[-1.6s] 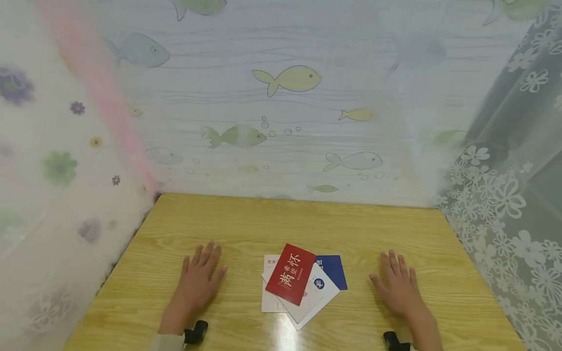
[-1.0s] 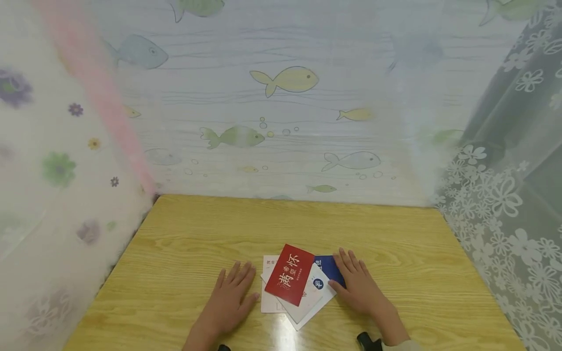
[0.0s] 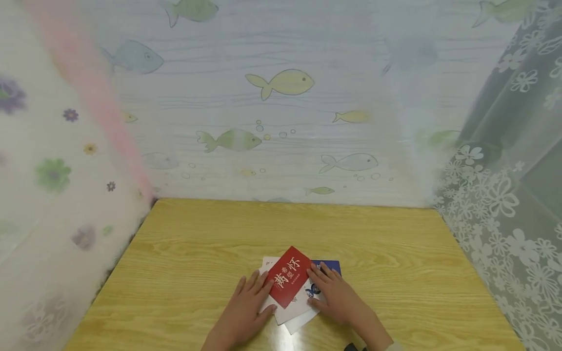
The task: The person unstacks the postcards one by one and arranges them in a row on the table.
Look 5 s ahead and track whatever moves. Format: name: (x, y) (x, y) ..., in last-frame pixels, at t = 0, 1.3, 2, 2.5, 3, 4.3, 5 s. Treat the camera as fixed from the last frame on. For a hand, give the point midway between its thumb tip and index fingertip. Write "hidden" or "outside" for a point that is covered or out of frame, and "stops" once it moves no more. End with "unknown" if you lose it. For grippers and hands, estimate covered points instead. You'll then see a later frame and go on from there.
red postcard: (289, 277) (289, 281) (290, 283) (290, 284) (293, 284) (293, 276) (292, 263)
dark blue postcard: (316, 277) (318, 293) stops
left hand: (272, 293) (263, 284) (264, 285) (264, 288) (265, 286) (267, 276) (266, 263)

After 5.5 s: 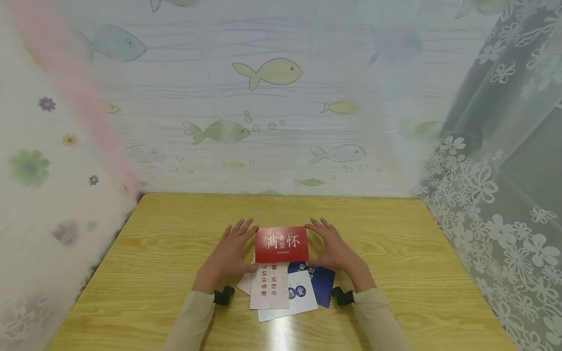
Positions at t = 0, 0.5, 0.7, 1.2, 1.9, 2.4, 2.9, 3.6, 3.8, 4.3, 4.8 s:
red postcard: (282, 244) (281, 234) (282, 230) (284, 221) stops
left hand: (256, 245) (256, 233) (258, 229) (260, 220) (263, 217) (264, 216) (264, 216) (261, 218) (256, 223) (258, 255) (261, 285)
right hand: (303, 244) (302, 236) (302, 232) (303, 224) (303, 220) (304, 219) (305, 220) (306, 219) (306, 217) (284, 247) (275, 282)

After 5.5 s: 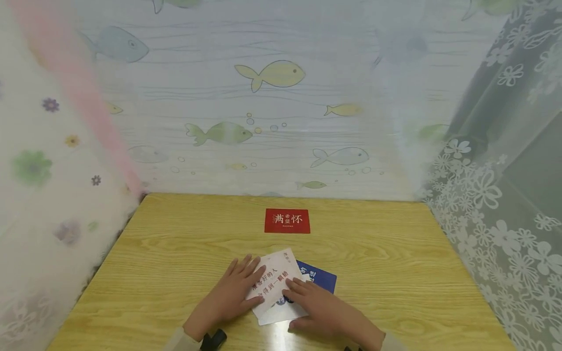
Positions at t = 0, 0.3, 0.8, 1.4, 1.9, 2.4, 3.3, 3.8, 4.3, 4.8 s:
pale pink postcard with two lines of red text: (271, 286) (270, 291) (270, 292) (271, 297) (272, 294) (273, 288) (276, 285) (276, 284) (274, 278) (270, 268)
left hand: (262, 282) (258, 285) (252, 300) (250, 299) (249, 296) (249, 291) (249, 289) (248, 288) (247, 282) (243, 271)
right hand: (282, 307) (287, 302) (285, 286) (289, 289) (291, 291) (293, 284) unknown

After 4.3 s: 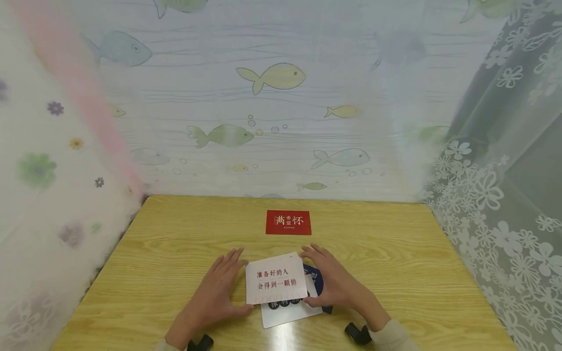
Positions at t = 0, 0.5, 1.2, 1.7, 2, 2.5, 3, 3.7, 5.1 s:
pale pink postcard with two lines of red text: (276, 280) (271, 269) (262, 254) (257, 244) (254, 238) (250, 233) (246, 224) (244, 218) (244, 218)
left hand: (249, 283) (245, 272) (238, 257) (234, 246) (230, 238) (228, 233) (225, 223) (224, 217) (223, 216)
right hand: (298, 278) (293, 267) (283, 253) (277, 242) (273, 237) (269, 233) (264, 224) (261, 218) (262, 217)

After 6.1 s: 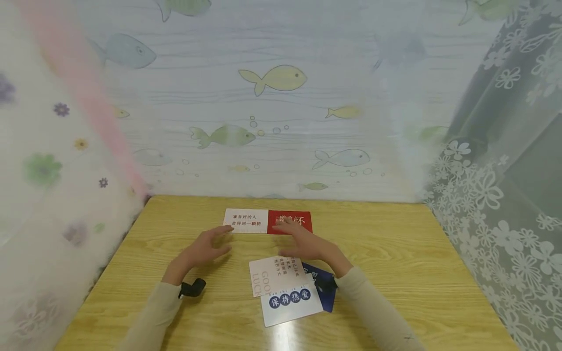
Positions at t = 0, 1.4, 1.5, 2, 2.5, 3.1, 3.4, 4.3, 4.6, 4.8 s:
pink GOOD LUCK postcard: (277, 275) (278, 276) (278, 275) (278, 270) (280, 265) (285, 268) (288, 269) (313, 257) (321, 249) (325, 245)
left hand: (230, 237) (254, 279) (254, 277) (253, 271) (253, 267) (258, 268) (262, 268) (289, 254) (298, 247) (302, 243)
right hand: (274, 241) (295, 270) (296, 270) (297, 268) (300, 262) (307, 265) (311, 267) (333, 257) (341, 252) (344, 248)

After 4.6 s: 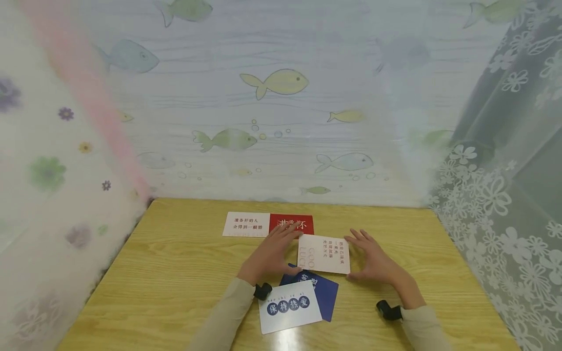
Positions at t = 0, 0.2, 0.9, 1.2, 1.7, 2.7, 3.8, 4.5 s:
pink GOOD LUCK postcard: (323, 253) (327, 250) (331, 239) (332, 235) (335, 230) stops
left hand: (300, 251) (304, 247) (309, 237) (311, 233) (313, 228) (314, 226) (314, 225) (310, 218)
right hand: (343, 257) (346, 253) (349, 241) (350, 237) (352, 231) (353, 228) (353, 228) (355, 223)

